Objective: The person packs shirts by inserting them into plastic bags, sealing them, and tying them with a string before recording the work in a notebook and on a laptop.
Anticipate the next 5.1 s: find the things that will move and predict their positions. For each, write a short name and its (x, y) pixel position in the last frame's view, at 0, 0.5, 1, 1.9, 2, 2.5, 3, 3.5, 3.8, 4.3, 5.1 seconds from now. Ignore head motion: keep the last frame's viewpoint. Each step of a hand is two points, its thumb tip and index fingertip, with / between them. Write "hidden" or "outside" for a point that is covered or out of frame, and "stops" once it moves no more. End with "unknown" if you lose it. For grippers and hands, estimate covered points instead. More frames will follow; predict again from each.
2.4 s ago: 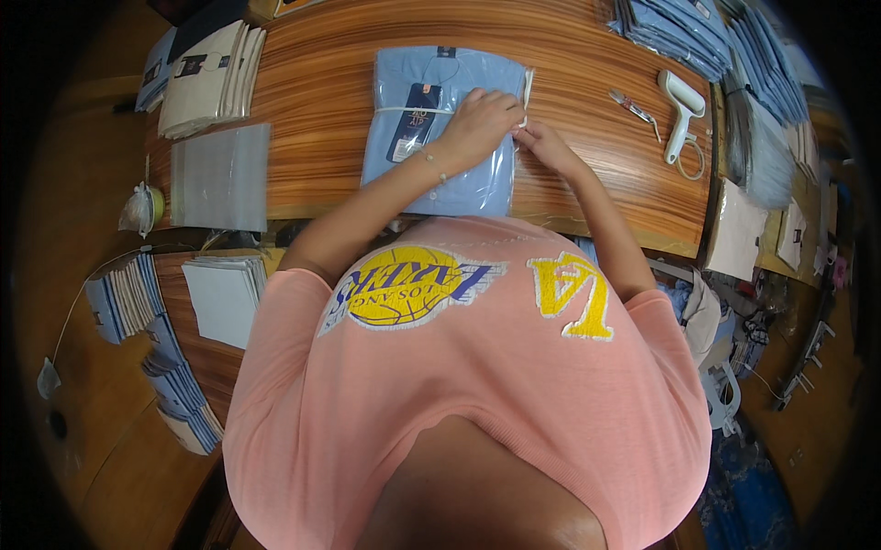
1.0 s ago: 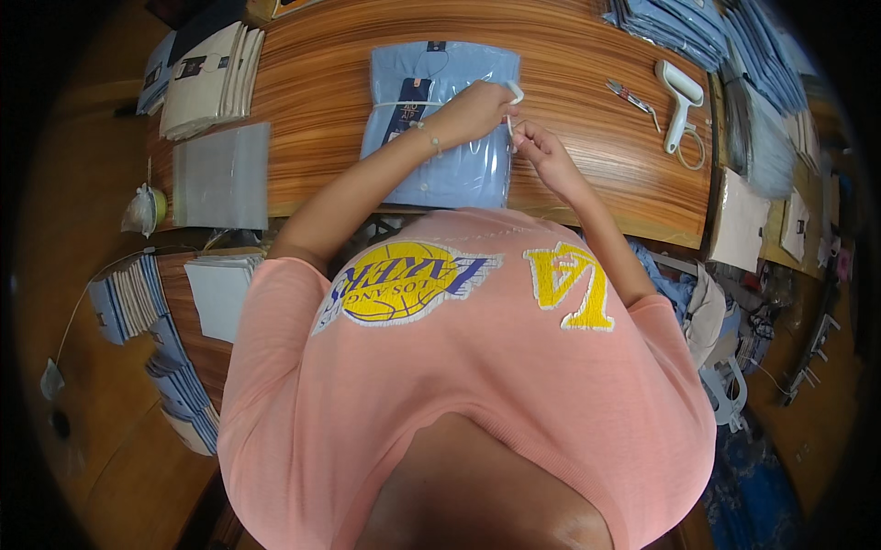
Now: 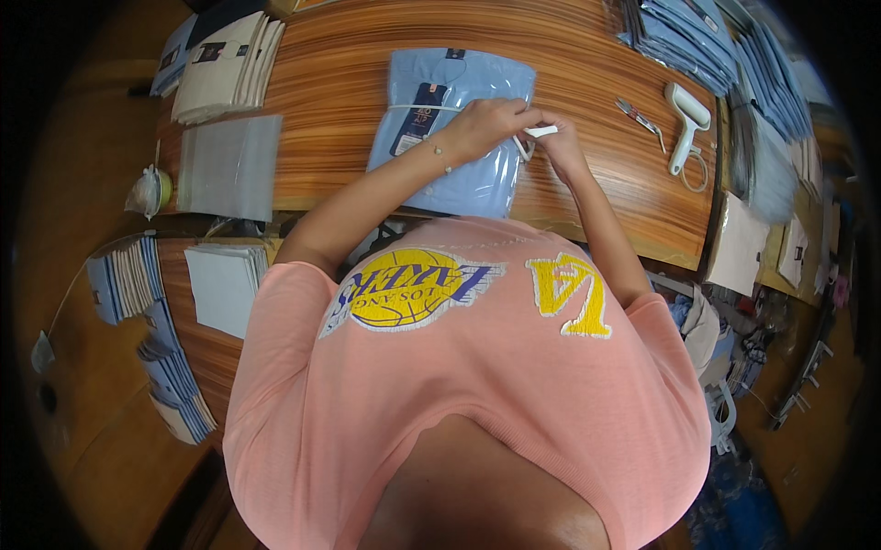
white string: (531, 135) (527, 132) (518, 121) (528, 141) (517, 121) (512, 121) (504, 122) (501, 121) (500, 121) (495, 117) (494, 116)
small metal thread snips: (637, 117) (637, 117) (637, 117) (614, 122) (615, 127) (586, 157) (503, 176) (501, 172) (492, 173) (493, 164) (491, 165)
left hand: (520, 128)/(537, 120) (516, 127)/(531, 118) (500, 121)/(499, 119) (525, 149)/(525, 137) (501, 146)/(495, 135) (506, 140)/(490, 122) (482, 125)/(474, 132) (478, 119)/(465, 120) (479, 125)/(471, 133) (482, 142)/(473, 147) (480, 151)/(476, 154)
right hand: (522, 126)/(517, 118) (526, 121)/(525, 112) (532, 126)/(532, 120) (607, 118)/(616, 111) (607, 122)/(618, 117) (594, 118)/(585, 120) (503, 148)/(486, 163) (501, 147)/(484, 164) (495, 145)/(478, 162) (495, 131)/(486, 152) (493, 132)/(485, 154)

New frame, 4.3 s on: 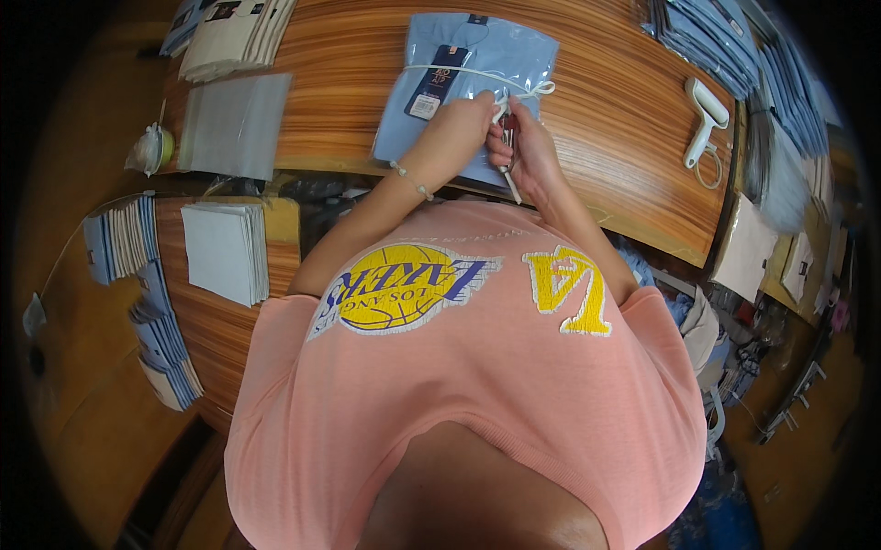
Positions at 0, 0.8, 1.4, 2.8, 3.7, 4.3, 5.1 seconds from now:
bundle of bagged blue shirts: (467, 94) (467, 94) (467, 94) (473, 102) (492, 90) (533, 75) (499, 68)
white string: (512, 85) (510, 84) (509, 84) (531, 108) hidden hidden (581, 30)
small metal thread snips: (508, 126) (506, 127) (504, 125) (642, 111) (642, 111) (638, 107) (634, 103)
left hand: (497, 109)/(486, 114) (493, 117)/(489, 121) (494, 122)/(487, 126) (516, 128)/(513, 73) (425, 110)/(415, 82) (464, 97)/(456, 78) (459, 42)/(437, 41)
right hand: (511, 100)/(500, 120) (509, 100)/(498, 122) (508, 99)/(497, 122) (546, 118)/(547, 115) (534, 132)/(542, 100) (568, 139)/(589, 102) (615, 91)/(624, 84)

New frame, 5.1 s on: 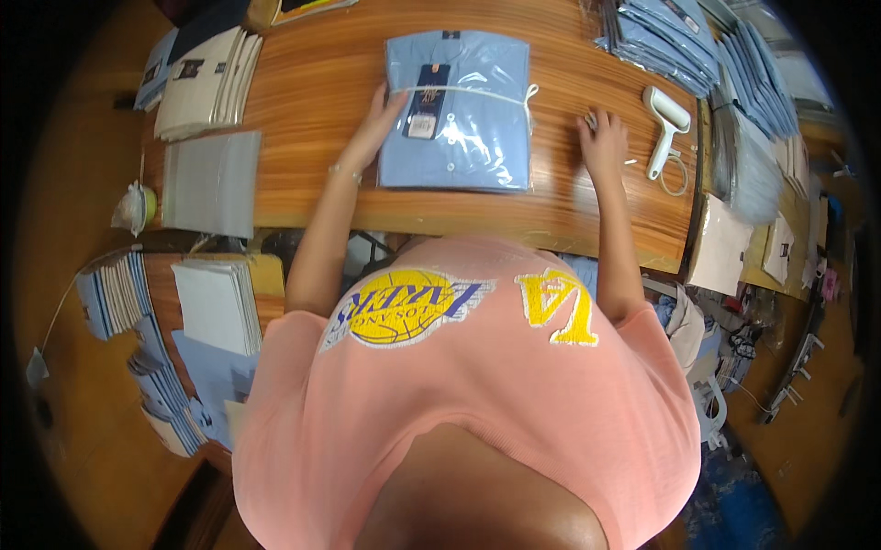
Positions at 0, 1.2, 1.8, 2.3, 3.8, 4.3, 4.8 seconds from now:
bundle of bagged blue shirts: (456, 111) (571, 132) stops
orange-covered notebook: (314, 8) outside (371, 90) (377, 119) (386, 99) (359, 128) (386, 128)
black smartphone: (306, 3) (306, 3) (376, 62) (388, 93) (294, 92) stops
left hand: (415, 88)/(396, 85) (320, 13)/(323, 10) (415, 85)/(393, 59) (414, 114)/(386, 72) (363, 103)/(367, 71) (316, 162)/(311, 134) (349, 166)/(335, 147)

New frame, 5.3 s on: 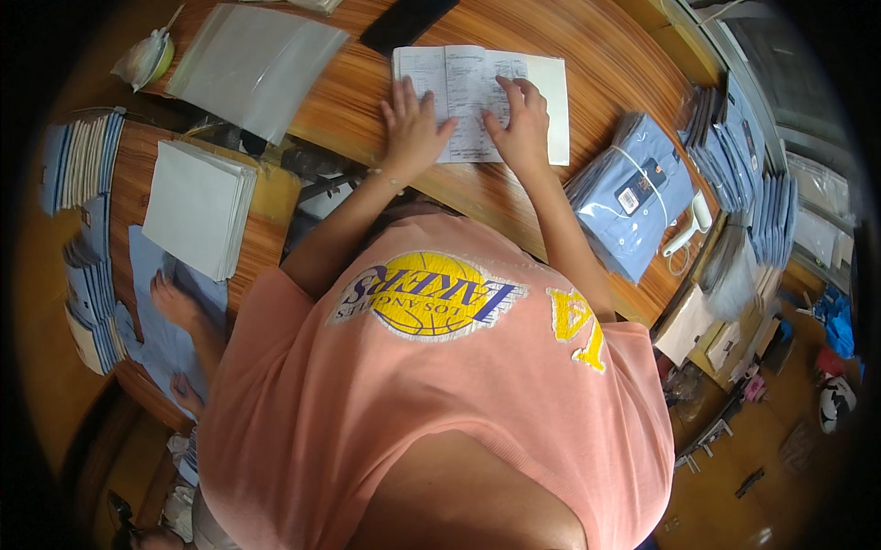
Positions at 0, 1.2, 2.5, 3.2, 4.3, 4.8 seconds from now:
left hand: (453, 123)/(431, 89) (489, 69)/(495, 63) unknown
right hand: (490, 116)/(504, 81) (495, 113)/(507, 124) (489, 99)/(490, 84) stops

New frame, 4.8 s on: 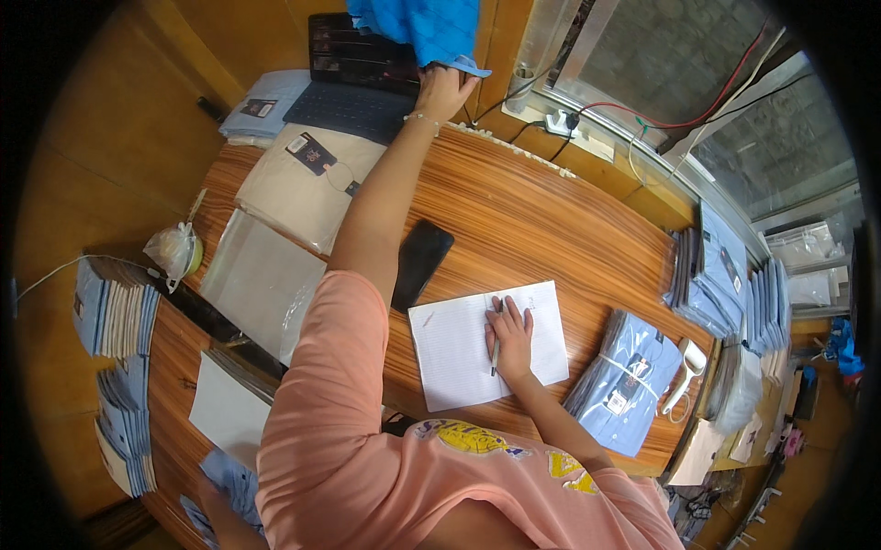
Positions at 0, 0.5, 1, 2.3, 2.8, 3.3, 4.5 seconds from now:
orange-covered notebook: (489, 345) (489, 345) (489, 342) (476, 358) stops
pen: (496, 342) (494, 342) (535, 330) (546, 346) (547, 346) (548, 347) (483, 340)
left hand: (477, 79)/(463, 68) (486, 121)/(466, 88) (510, 343)/(511, 316) (504, 373)/(513, 346) unknown
right hand: (492, 329)/(491, 317) (491, 328)/(491, 315) (535, 310)/(537, 296) (527, 331)/(530, 328) (528, 331)/(531, 330) (530, 331)/(533, 331) (483, 366)/(490, 345)

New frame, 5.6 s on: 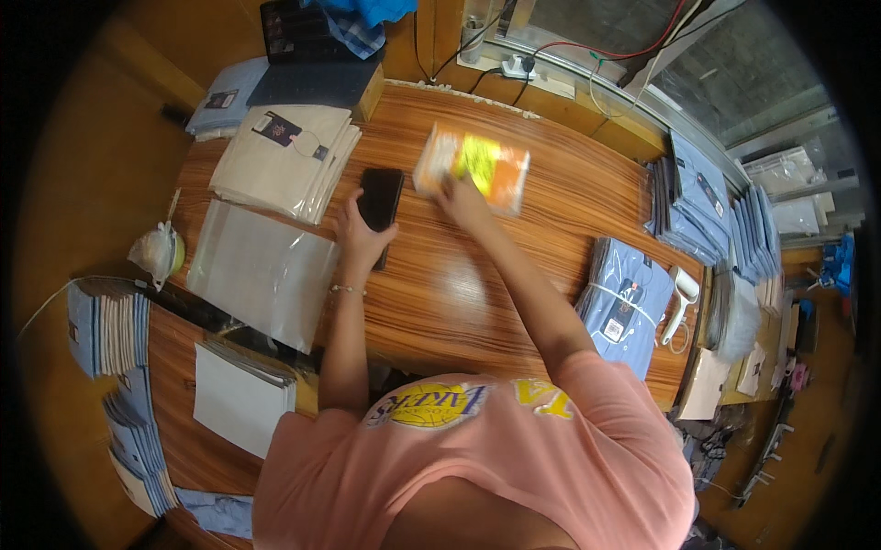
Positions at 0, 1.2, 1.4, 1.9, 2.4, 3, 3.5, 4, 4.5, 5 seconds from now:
orange-covered notebook: (472, 169) (423, 124) (412, 117) stops
black smartphone: (377, 206) (416, 120) (404, 113) stops
left hand: (394, 223)/(361, 190) (468, 151)/(478, 123) (454, 136)/(463, 109) (293, 45)/(277, 29) (311, 64)/(290, 55) (293, 47)/(270, 29) (304, 55)/(276, 39) (274, 51)/(256, 35) (279, 45)/(255, 33) (337, 52)/(297, 33)
right hand: (437, 200)/(451, 178) (511, 175)/(520, 167) (506, 176)/(514, 166) (505, 175)/(522, 162) stops

